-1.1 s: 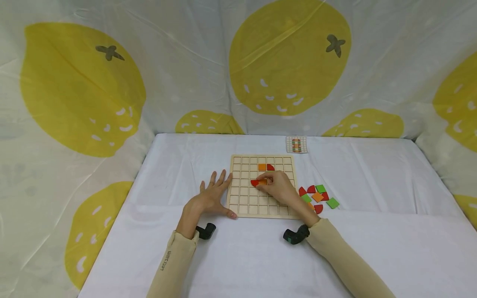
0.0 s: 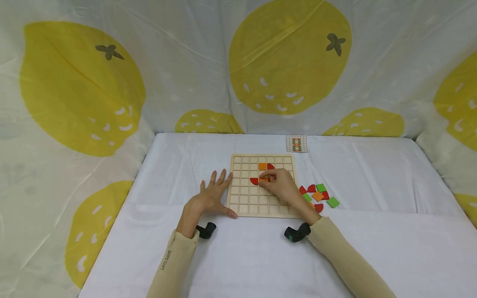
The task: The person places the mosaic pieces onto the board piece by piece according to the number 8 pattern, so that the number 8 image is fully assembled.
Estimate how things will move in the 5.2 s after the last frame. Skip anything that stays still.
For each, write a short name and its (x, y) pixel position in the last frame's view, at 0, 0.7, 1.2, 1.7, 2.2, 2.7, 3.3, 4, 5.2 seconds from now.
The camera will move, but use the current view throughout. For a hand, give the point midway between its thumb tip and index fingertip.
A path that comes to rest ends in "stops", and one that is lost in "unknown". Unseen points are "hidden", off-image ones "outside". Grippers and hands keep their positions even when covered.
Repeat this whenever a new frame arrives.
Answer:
green square tile: (321, 187) (321, 187) (320, 187) (318, 182) (317, 182) (309, 176) (264, 174) (256, 173) (254, 174)
right hand: (252, 181) (304, 181) (316, 188) (313, 183) (313, 183) (303, 178) (259, 176) (251, 173) (274, 175)

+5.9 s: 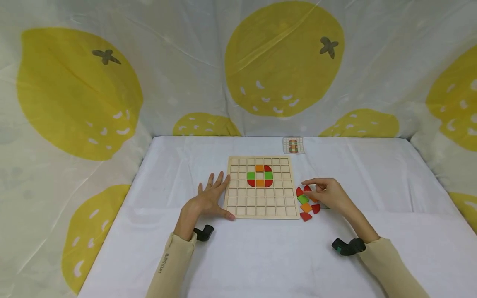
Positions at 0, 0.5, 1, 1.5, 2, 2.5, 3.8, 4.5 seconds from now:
red quarter-circle tile: (299, 192) (299, 191) (300, 188) (299, 187) (300, 180) (273, 172) (252, 167) (251, 168)
right hand: (297, 191) (293, 191) (296, 186) (293, 188) (294, 182) (267, 173) (245, 168) (246, 167)

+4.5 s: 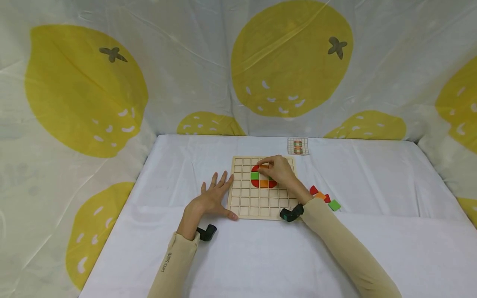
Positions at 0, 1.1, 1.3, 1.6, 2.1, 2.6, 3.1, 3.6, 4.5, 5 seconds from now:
red quarter-circle tile: (314, 190) (314, 190) (314, 191) (312, 189) (311, 188) (310, 186) (310, 184) (308, 184) (303, 184) (281, 191)
right hand: (250, 168) (310, 191) (308, 191) (306, 190) (307, 189) (305, 188) (305, 187) (304, 186) (296, 187) (274, 193)

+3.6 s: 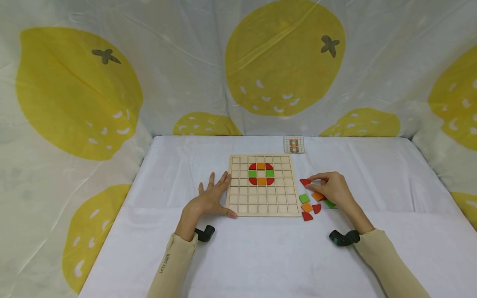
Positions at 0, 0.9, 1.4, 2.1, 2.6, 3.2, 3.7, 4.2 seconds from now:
red quarter-circle tile: (305, 181) (299, 182) (278, 189) (272, 189) stops
right hand: (301, 184) (293, 184) (271, 191) (267, 191) (265, 193) (279, 188) (308, 191) (309, 196)

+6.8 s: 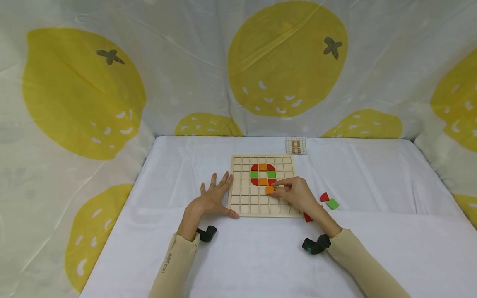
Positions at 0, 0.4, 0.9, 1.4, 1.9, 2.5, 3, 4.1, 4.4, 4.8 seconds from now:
right hand: (264, 191) (261, 191) (259, 192) (257, 191) (272, 190) (304, 199) (302, 199) (304, 196) (304, 196) (299, 194)

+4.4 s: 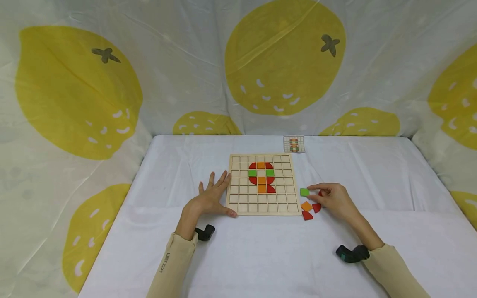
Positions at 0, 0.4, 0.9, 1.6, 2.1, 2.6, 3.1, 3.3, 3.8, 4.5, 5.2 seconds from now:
green square tile: (305, 192) (299, 189) (278, 198) (274, 198) stops
right hand: (302, 194) (297, 192) (273, 198) (269, 199) (267, 199) (292, 199) (311, 201) (315, 197) (315, 196) (315, 192) (316, 191)

